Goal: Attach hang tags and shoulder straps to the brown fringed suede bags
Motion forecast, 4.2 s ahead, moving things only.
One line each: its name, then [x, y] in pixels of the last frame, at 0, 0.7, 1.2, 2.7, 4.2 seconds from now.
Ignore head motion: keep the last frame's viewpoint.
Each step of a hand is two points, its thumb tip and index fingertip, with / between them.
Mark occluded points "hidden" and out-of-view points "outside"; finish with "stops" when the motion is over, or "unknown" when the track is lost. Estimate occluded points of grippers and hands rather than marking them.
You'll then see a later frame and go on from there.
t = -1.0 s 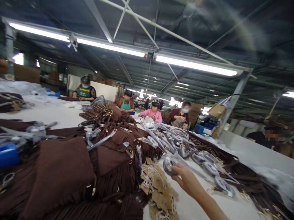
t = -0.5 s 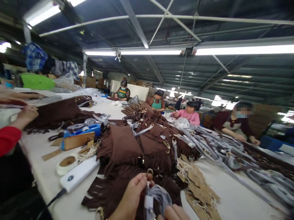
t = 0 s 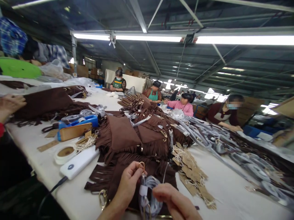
coiled shoulder strap in plastic wrap: [150, 196] [153, 199] [147, 186] [149, 188] [156, 197]
left hand: [144, 168]/[143, 172] [153, 178]/[152, 182] [149, 166]/[151, 164] [150, 164]/[155, 169] [166, 169]/[167, 181]

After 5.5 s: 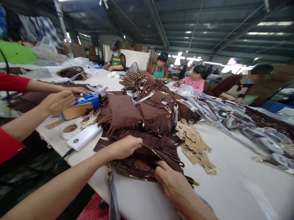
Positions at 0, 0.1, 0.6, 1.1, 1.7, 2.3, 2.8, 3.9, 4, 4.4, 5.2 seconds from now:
coiled shoulder strap in plastic wrap: [204, 203] [204, 203] [204, 203] [204, 203] hidden hidden hidden hidden hidden hidden [142, 183]
brown fringed suede bag: [145, 159] [143, 158] [146, 158] [144, 156] [145, 153] [144, 153] [143, 155] [141, 154] [142, 154] [142, 154] [139, 146]
left hand: [141, 146]/[138, 152] [142, 145]/[138, 150] [140, 145]/[136, 149] [127, 151]/[127, 150] [128, 149]/[130, 145] [119, 152]/[124, 155] [118, 158]/[127, 153] [121, 156]/[126, 159] [123, 155]/[126, 158] [125, 156]/[125, 157] [133, 159]/[140, 151]
right hand: [161, 174]/[156, 180] [161, 173]/[155, 177] [140, 165]/[134, 171] [136, 165]/[129, 164] [128, 157]/[129, 159] [126, 156]/[126, 157] [130, 160]/[131, 166] [130, 159]/[129, 167] [130, 159]/[129, 166] [130, 158]/[129, 166] [137, 152]/[134, 155]

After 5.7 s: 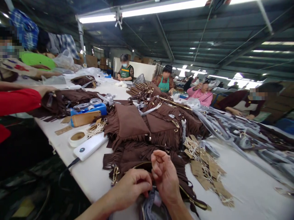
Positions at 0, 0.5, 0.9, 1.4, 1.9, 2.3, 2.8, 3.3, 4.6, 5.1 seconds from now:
coiled shoulder strap in plastic wrap: [154, 208] [152, 200] [150, 203] [152, 204] [152, 208] [151, 212] [151, 211] [149, 211] hidden hidden
brown fringed suede bag: [147, 168] [148, 166] [148, 166] [148, 166] [148, 166] [148, 166] [148, 166] [148, 166] [151, 171] [147, 177]
left hand: [151, 186]/[150, 191] [148, 174]/[148, 181] [149, 178]/[147, 184] [146, 178]/[144, 187] [143, 182]/[142, 191] [142, 182]/[141, 193] [141, 182]/[142, 191] [140, 181]/[141, 188] [133, 169]/[140, 172] [133, 175]/[145, 176]
right hand: [165, 154]/[155, 153] [156, 167]/[151, 170] [151, 166]/[146, 167] [150, 175]/[148, 176] [147, 181]/[145, 185] [145, 184]/[145, 192] [144, 183]/[144, 185] [145, 181]/[143, 187] unknown

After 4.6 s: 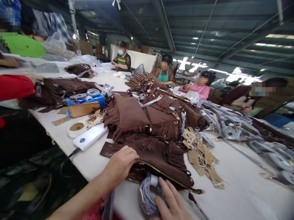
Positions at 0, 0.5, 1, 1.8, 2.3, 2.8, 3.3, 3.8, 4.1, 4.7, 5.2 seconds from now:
brown fringed suede bag: [154, 160] [149, 165] [152, 161] [151, 165] stops
kraft paper hang tag with string: hidden hidden hidden hidden [204, 155] [236, 162] [225, 195] [155, 199] [124, 200] [128, 195] [129, 196]
left hand: [135, 158]/[141, 161] [135, 163]/[147, 165] [129, 169]/[136, 177] [175, 194]/[182, 199] unknown

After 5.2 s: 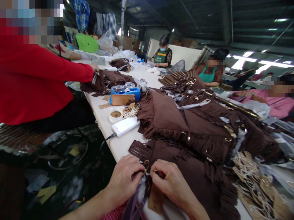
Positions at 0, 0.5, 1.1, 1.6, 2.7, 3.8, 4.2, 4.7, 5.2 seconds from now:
kraft paper hang tag with string: [156, 198] [156, 199] [156, 200] [151, 200] [153, 199] [155, 200] [148, 194] [150, 191] [151, 189]
left hand: [140, 172]/[146, 174] [140, 172]/[144, 175] [140, 169]/[141, 176] [136, 158]/[139, 162] [136, 162]/[141, 164] [134, 162]/[138, 165] [144, 152]/[147, 160] [144, 161]/[145, 166] [143, 159]/[142, 163]
right hand: [155, 174]/[153, 181] [153, 172]/[153, 181] [151, 172]/[150, 177] [151, 169]/[150, 176] [147, 167]/[143, 170] [148, 172]/[144, 174] [146, 165]/[145, 169] [147, 162]/[148, 172] [148, 161]/[148, 169]

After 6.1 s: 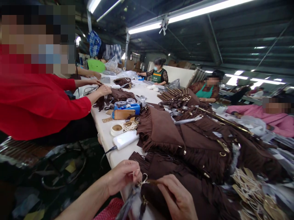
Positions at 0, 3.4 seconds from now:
brown fringed suede bag: [223, 124] [229, 110]
right hand: [159, 185]/[154, 188] [258, 100]/[255, 105]

